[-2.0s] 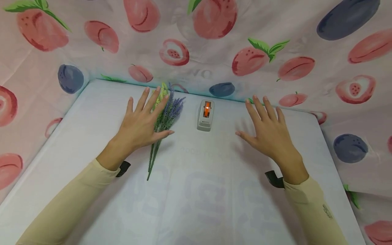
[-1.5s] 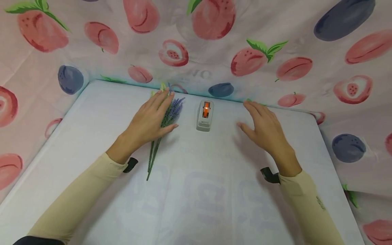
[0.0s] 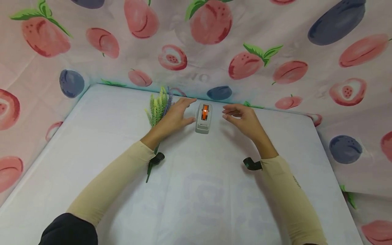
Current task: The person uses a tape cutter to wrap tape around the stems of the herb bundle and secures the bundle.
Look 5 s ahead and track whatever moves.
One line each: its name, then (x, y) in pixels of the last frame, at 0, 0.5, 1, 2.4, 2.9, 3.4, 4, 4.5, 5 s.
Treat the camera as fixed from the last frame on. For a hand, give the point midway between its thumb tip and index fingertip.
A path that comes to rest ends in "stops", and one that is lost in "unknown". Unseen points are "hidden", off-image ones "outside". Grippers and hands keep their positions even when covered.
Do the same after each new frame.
left hand: (197, 109) (204, 110) (206, 110) stops
right hand: (224, 112) (219, 112) (218, 113) (206, 108) (205, 109) (205, 115) stops

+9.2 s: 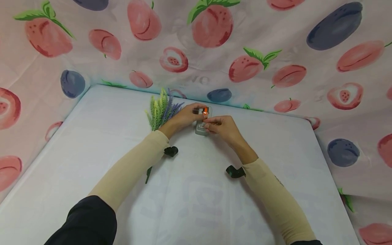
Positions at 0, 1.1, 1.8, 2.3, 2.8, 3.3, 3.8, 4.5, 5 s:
strip of clear tape: (205, 120) (205, 124) (205, 126) (205, 129) (205, 131) (204, 134) (203, 135) (202, 139) (203, 140)
right hand: (205, 124) (206, 131) (206, 135) (209, 136) (205, 141) (204, 147) (203, 150) (201, 156) (201, 159)

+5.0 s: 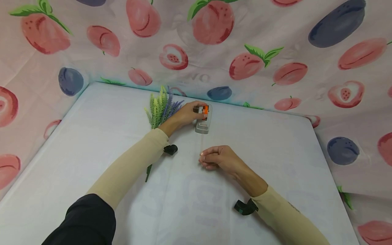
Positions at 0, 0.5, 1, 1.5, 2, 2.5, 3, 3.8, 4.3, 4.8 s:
green and purple artificial herb bundle: (159, 118) (159, 118) (159, 118) (159, 118) (159, 118) (159, 118) (159, 118) (163, 126) (166, 126) (167, 126)
left hand: (208, 111) (208, 111) (196, 107) (176, 117) (161, 124) (155, 132) (158, 137) (162, 141) (161, 139) (158, 136)

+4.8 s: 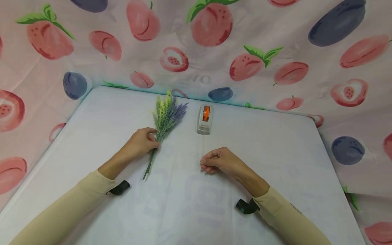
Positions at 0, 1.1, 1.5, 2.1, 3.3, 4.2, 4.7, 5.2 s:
green and purple artificial herb bundle: (164, 127) (168, 129) (169, 129) (175, 126) (210, 122) (220, 125) (223, 129) (226, 133)
left hand: (159, 137) (165, 144) (166, 147) (169, 152) (187, 145) (192, 135) (194, 134) (196, 133)

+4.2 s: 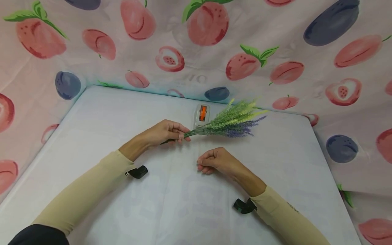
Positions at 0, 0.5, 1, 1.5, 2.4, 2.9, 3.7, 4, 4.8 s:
green and purple artificial herb bundle: (217, 127) (221, 130) (223, 134) (224, 134) (225, 135) (226, 142) (228, 145) (229, 148) (230, 151)
left hand: (188, 135) (191, 134) (192, 133) (194, 133) (194, 134) (194, 140) (195, 144) (195, 148) (194, 153)

